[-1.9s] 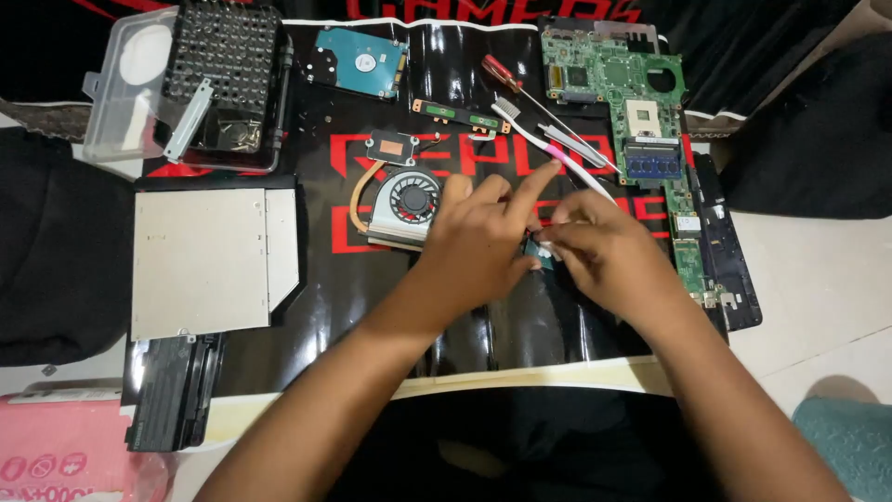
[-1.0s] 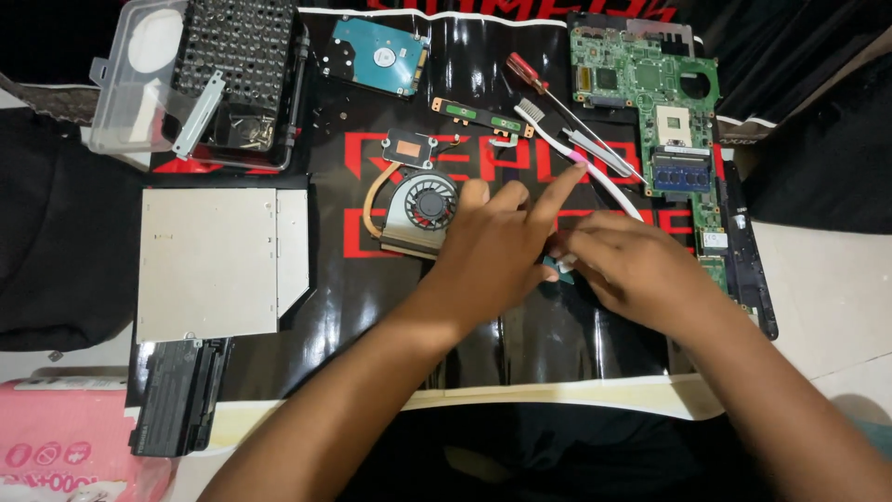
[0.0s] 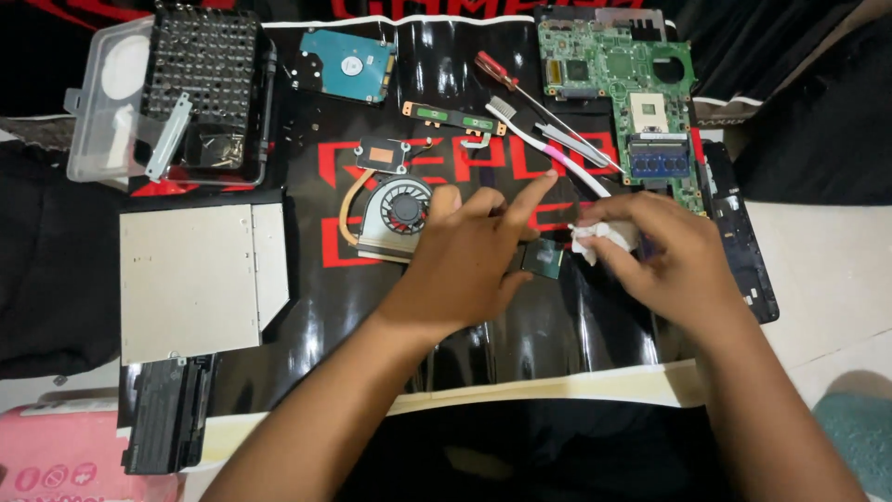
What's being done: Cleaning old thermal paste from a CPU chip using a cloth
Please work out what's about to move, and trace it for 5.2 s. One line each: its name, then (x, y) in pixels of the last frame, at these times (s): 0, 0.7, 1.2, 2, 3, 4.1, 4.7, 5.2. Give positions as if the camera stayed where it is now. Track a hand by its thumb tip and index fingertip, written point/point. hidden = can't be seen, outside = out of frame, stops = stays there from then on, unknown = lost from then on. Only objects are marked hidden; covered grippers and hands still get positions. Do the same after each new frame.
crumpled white cloth: (602, 238) (561, 260) (558, 251) (551, 268) (570, 255) (545, 263) (607, 229) (568, 252)
left hand: (525, 278)/(549, 177) (525, 267)/(546, 167) (532, 269)/(548, 149) (526, 270)/(540, 149) (528, 271)/(545, 159) (522, 267)/(540, 156) (535, 269)/(546, 167) (535, 267)/(540, 159)
right hand: (584, 242)/(587, 223) (571, 266)/(545, 236) (565, 259)/(549, 240) (551, 257)/(545, 262) (562, 259)/(553, 247) (560, 269)/(548, 266) (588, 239)/(579, 221) (563, 261)/(557, 238)

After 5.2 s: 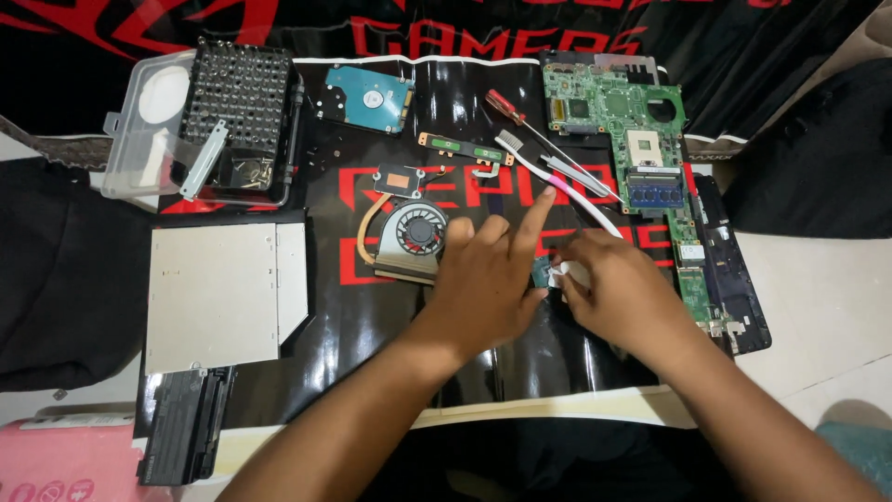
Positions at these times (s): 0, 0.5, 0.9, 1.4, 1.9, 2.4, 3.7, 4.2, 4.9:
crumpled white cloth: (569, 275) (569, 283) (567, 276) (556, 271) (579, 259) (571, 277) (536, 283) (539, 294) (570, 284)
left hand: (539, 288)/(546, 188) (536, 291)/(541, 192) (533, 292)/(538, 189) (537, 290)/(535, 189) (537, 290)/(536, 189) (536, 306)/(555, 204) (519, 291)/(541, 195) (517, 288)/(542, 193) (514, 281)/(548, 201)
right hand: (564, 283)/(558, 262) (558, 282)/(565, 271) (555, 276)/(564, 265) (559, 276)/(552, 259) (580, 260)/(563, 252) (562, 282)/(555, 264) (552, 293)/(547, 287) (552, 306)/(544, 300) (572, 274)/(565, 265)

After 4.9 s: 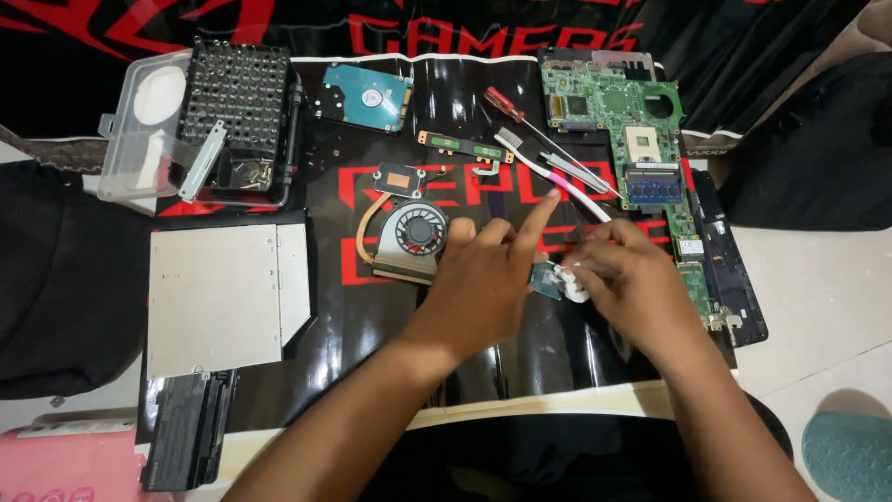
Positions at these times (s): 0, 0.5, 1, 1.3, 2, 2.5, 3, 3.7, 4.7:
small green CPU chip: (546, 279) (546, 280) (545, 277) (542, 280) (540, 277) (556, 276) (575, 262) stops
crumpled white cloth: (571, 282) (575, 280) (569, 292) (556, 280) (554, 285) (577, 292) (609, 285) (589, 272) (596, 277)
left hand: (516, 280)/(551, 199) (520, 283)/(553, 197) (518, 280)/(551, 196) (520, 284)/(553, 196) (519, 281)/(553, 197) (531, 292)/(575, 212) (562, 275)/(547, 203) (566, 277)/(551, 212) (559, 271)/(542, 204)
right hand: (574, 272)/(567, 262) (566, 290)/(559, 275) (571, 300)/(562, 285) (565, 279)/(559, 265) (558, 285)/(557, 269) (564, 295)/(569, 289) (597, 279)/(602, 274) (588, 268)/(590, 264) (594, 271)/(595, 267)

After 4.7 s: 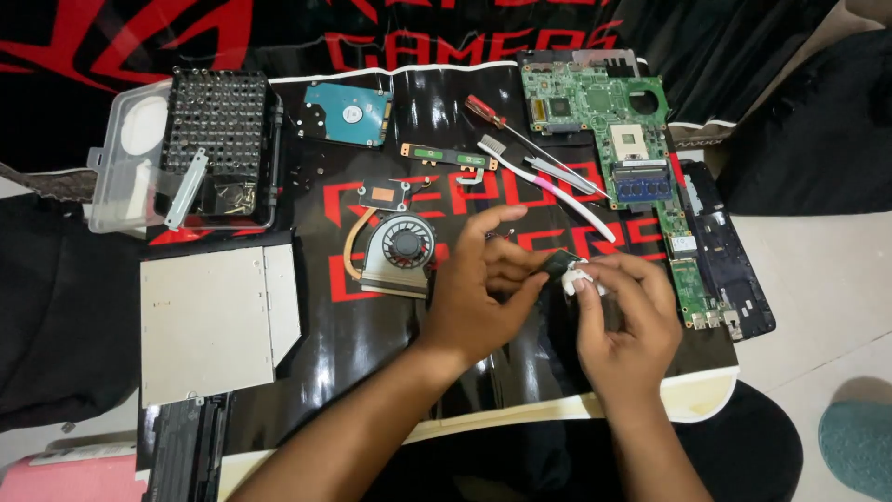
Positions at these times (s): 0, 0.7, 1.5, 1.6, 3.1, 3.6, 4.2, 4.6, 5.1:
small green CPU chip: (557, 264) (558, 266) (545, 277) (547, 275) (558, 299) (561, 311) stops
crumpled white cloth: (580, 282) (586, 292) (593, 300) (590, 298) (595, 318) (589, 325) (589, 318) (582, 326) (576, 330)
left hand: (543, 278)/(521, 212) (546, 279)/(515, 213) (546, 270)/(515, 215) (544, 269)/(514, 213) (553, 335)/(558, 239) (559, 344)/(561, 244) (557, 342)/(558, 238) (561, 346)/(562, 241) (558, 337)/(559, 237)
right hand: (578, 275)/(578, 272) (581, 291)/(588, 267) (579, 297)/(558, 269) (586, 295)/(564, 267) (591, 320)/(588, 289) (579, 321)/(582, 306) (570, 323)/(599, 298) (576, 320)/(586, 319) (585, 329)/(579, 327)

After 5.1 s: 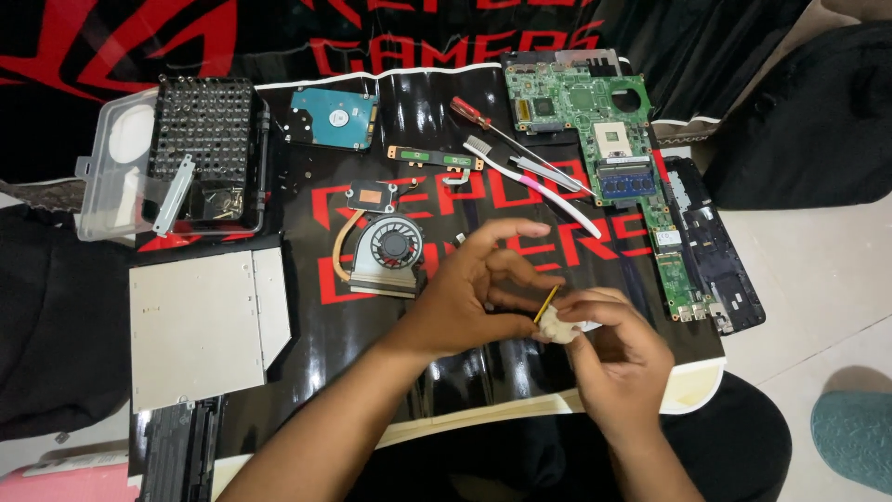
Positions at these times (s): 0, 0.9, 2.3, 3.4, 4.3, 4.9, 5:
crumpled white cloth: (562, 325) (563, 328) (551, 331) (553, 332) (579, 320) (586, 309) (578, 309)
left hand: (544, 332)/(543, 234) (550, 348)/(552, 234) (532, 331)/(554, 235) (538, 335)/(551, 235) (547, 327)/(549, 241) (557, 334)/(546, 259) (553, 336)/(549, 269)
right hand: (570, 323)/(564, 321) (577, 317)/(567, 326) (570, 333)/(560, 319) (566, 326)/(552, 313) (584, 328)/(574, 300) (588, 312)/(594, 292) (579, 310)/(584, 293)

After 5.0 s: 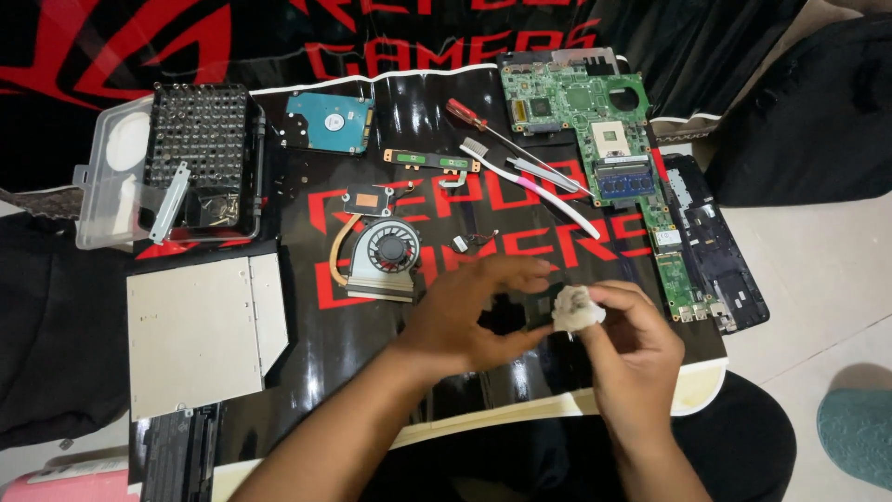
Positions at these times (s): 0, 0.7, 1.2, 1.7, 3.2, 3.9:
small green CPU chip: (541, 305) (532, 306) (542, 296) (534, 299) (528, 301) (528, 288)
crumpled white cloth: (576, 310) (559, 313) (613, 291) (561, 299) stops
left hand: (550, 337)/(545, 270) (541, 332)/(531, 272) (554, 322)/(533, 266) (546, 327)/(534, 270) (541, 314)/(524, 270) (534, 309)/(524, 269)
right hand: (576, 310)/(581, 293) (564, 309)/(566, 298) (606, 298)/(617, 277) (574, 302)/(579, 300) (549, 295)/(548, 293) (546, 291)/(546, 284)

